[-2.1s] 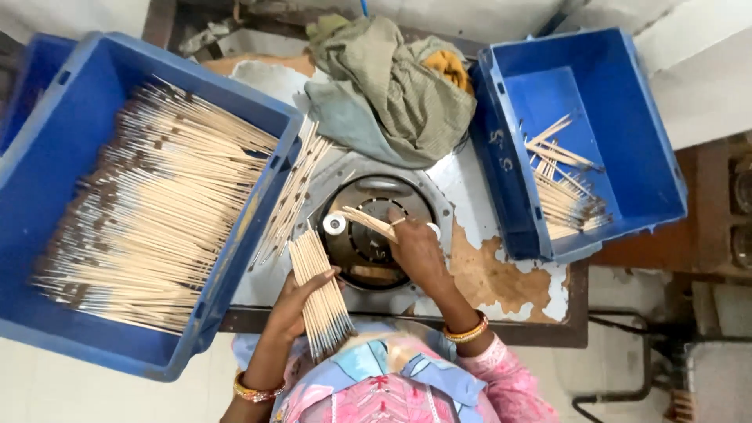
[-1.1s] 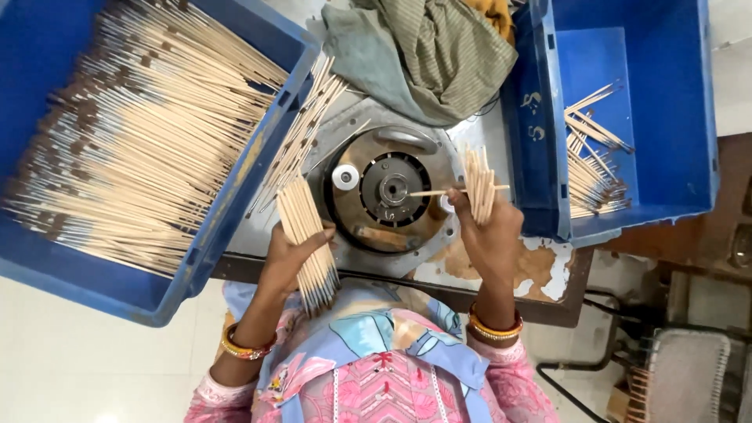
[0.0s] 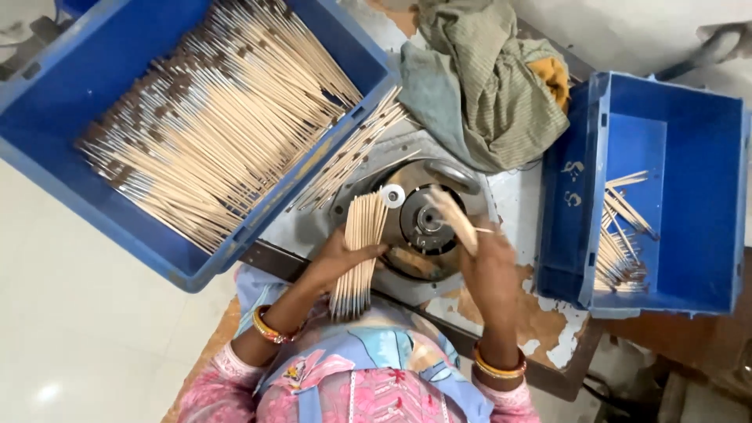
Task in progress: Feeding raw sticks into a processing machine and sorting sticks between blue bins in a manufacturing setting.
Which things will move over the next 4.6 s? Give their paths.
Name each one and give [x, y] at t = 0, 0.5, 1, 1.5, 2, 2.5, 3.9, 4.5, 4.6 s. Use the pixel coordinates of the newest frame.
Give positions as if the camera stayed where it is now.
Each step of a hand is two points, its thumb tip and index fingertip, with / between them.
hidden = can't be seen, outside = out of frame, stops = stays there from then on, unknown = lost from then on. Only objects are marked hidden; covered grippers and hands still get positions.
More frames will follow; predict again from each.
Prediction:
large bundle of wooden brush sticks: [358, 253] [348, 261] [339, 257] [345, 270] [377, 287] [343, 265] [350, 262] [338, 272] [344, 268]
small bundle of wooden brush sticks: [456, 221] [484, 221] [578, 280] [609, 239] [624, 265] stops
gathered bundle of wooden brush sticks: hidden hidden hidden hidden [424, 282] [467, 232] [399, 245] [434, 212] [467, 218]
left hand: [383, 254]/[379, 240] [369, 260]/[367, 252] [358, 256]/[356, 245] [362, 263]/[361, 254] [393, 302]/[394, 278] [353, 258]/[356, 249] [370, 274]/[370, 251] [355, 260]/[355, 252] [364, 267]/[363, 253]
right hand: [453, 241]/[461, 223] [453, 226]/[458, 216] [544, 284]/[543, 269] [613, 256]/[612, 255] [419, 292]/[422, 277] [473, 237]/[469, 234] [416, 255]/[419, 245] [442, 224]/[447, 218] [441, 226]/[439, 224]

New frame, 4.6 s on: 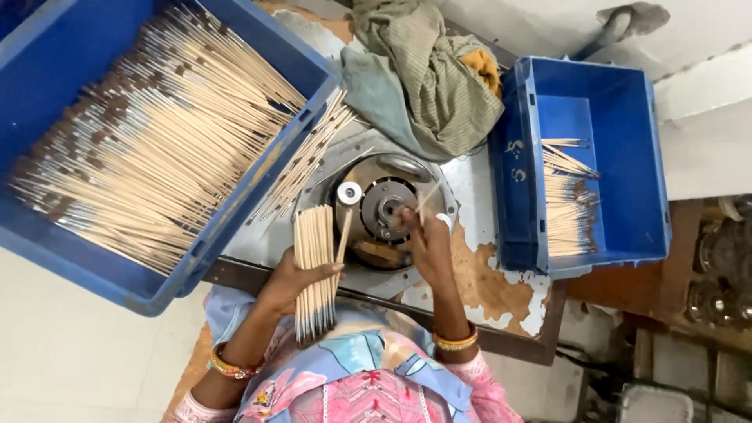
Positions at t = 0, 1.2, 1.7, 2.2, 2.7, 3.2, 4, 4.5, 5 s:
large bundle of wooden brush sticks: [315, 273] [315, 260] [321, 274] [308, 273] [333, 264] [310, 276] [311, 274] [320, 252] [319, 267]
gathered bundle of wooden brush sticks: [423, 206] [416, 202] [406, 221] [393, 217] [367, 257] [390, 208] [388, 202] [453, 216] [403, 215]
left hand: [335, 268]/[332, 256] [338, 253]/[338, 243] [342, 272]/[342, 257] [322, 256]/[325, 250] [352, 278]/[355, 255] [325, 267]/[327, 258] [326, 262]/[331, 255] [345, 256]/[340, 245] [336, 269]/[336, 260]
right hand: [401, 217]/[399, 215] [424, 224]/[418, 213] [392, 238]/[388, 235] [404, 223]/[407, 213] [384, 262]/[382, 255] [405, 220]/[403, 204] [405, 219]/[403, 202] [419, 235]/[417, 217] [394, 234]/[388, 221]

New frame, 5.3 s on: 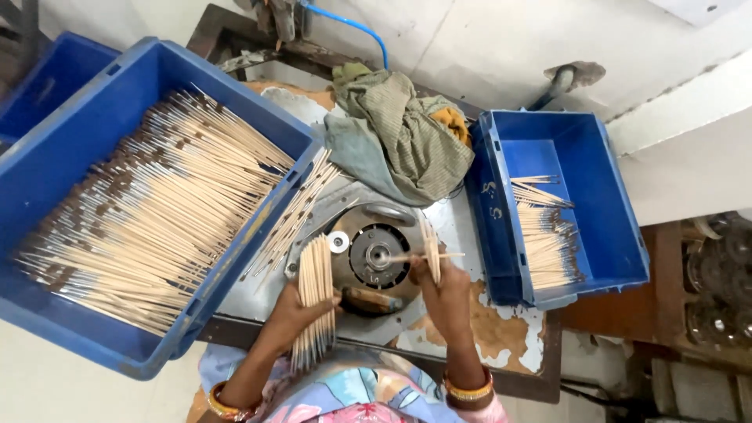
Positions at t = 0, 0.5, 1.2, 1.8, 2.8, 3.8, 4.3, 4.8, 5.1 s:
large bundle of wooden brush sticks: [315, 298] [308, 313] [305, 318] [328, 313] [317, 304] [321, 305] [301, 315] [308, 298] [294, 311]
gathered bundle of wooden brush sticks: [431, 249] [378, 250] [374, 247] [351, 294] [392, 271] [375, 282] [374, 245] [425, 243] [374, 240]
left hand: [336, 307]/[334, 291] [327, 314]/[327, 302] [318, 309]/[318, 302] [346, 320]/[347, 290] [341, 312]/[339, 298] [345, 317]/[345, 299] [316, 302]/[317, 294] [334, 299]/[331, 297] [314, 305]/[309, 296]
right hand: [408, 275]/[400, 265] [388, 265]/[384, 250] [389, 265]/[388, 251] [371, 298]/[375, 290] [385, 284]/[385, 272] [386, 301]/[386, 287] [390, 256]/[390, 241] [404, 264]/[401, 256] [391, 259]/[389, 242]

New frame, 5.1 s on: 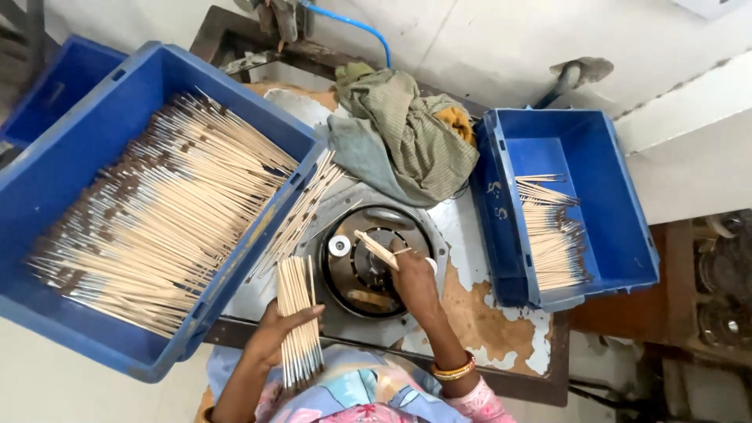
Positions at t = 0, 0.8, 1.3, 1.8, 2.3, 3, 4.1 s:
large bundle of wooden brush sticks: [298, 320] [307, 320] [315, 321] [311, 326] [314, 327] [319, 317] [319, 320]
gathered bundle of wooden brush sticks: [378, 249] [379, 250] [408, 278] [384, 256] [383, 259] [413, 274] [385, 253]
left hand: [318, 313]/[313, 305] [318, 307]/[323, 303] [338, 321]/[338, 304] [327, 320]/[327, 309] [329, 312]/[330, 306] [340, 319]/[339, 303] [333, 309]/[332, 299]
right hand: [395, 267]/[393, 251] [392, 268]/[393, 256] [390, 293]/[387, 279] [393, 275]/[390, 266] [405, 277]/[400, 261] [399, 291]/[394, 279] [402, 268]/[398, 250]

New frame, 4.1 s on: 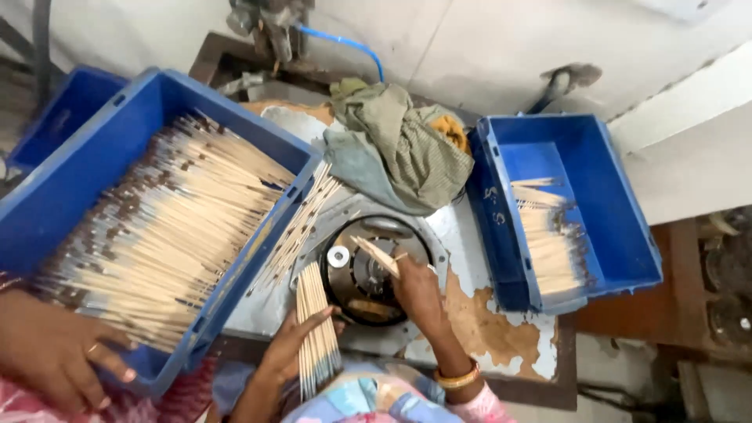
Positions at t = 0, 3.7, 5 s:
gathered bundle of wooden brush sticks: [378, 256] hidden [349, 339]
left hand: [329, 315]/[329, 305] [201, 274]/[196, 277] [367, 346]/[368, 341]

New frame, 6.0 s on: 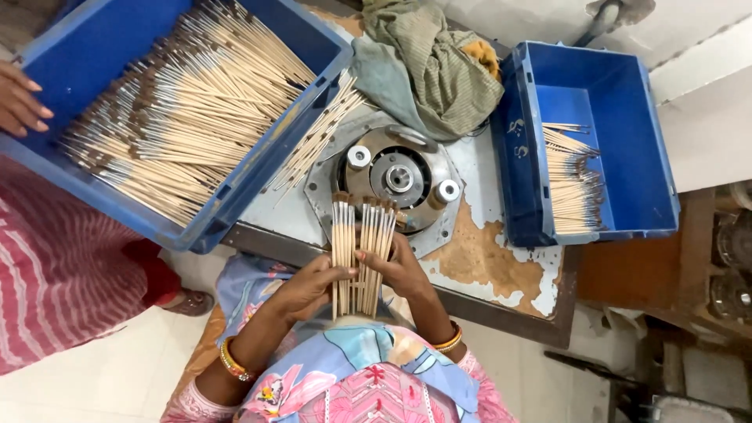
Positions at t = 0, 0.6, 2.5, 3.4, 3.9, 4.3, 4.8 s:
gathered bundle of wooden brush sticks: [360, 253] [365, 254] [445, 273] [577, 204] [587, 201] stops
small blue plastic bin: [586, 143] [586, 143] [586, 143] [586, 143] outside outside outside
handful of wooden brush sticks: hidden hidden hidden hidden [213, 84] [213, 84] [187, 79]
left hand: [351, 269]/[363, 259] [360, 282]/[369, 269] unknown
right hand: [360, 254]/[356, 241] [362, 266]/[364, 253] [467, 275]/[477, 241] [591, 185]/[599, 177] [558, 206]/[559, 204] [552, 214]/[565, 207] [552, 208]/[563, 200]

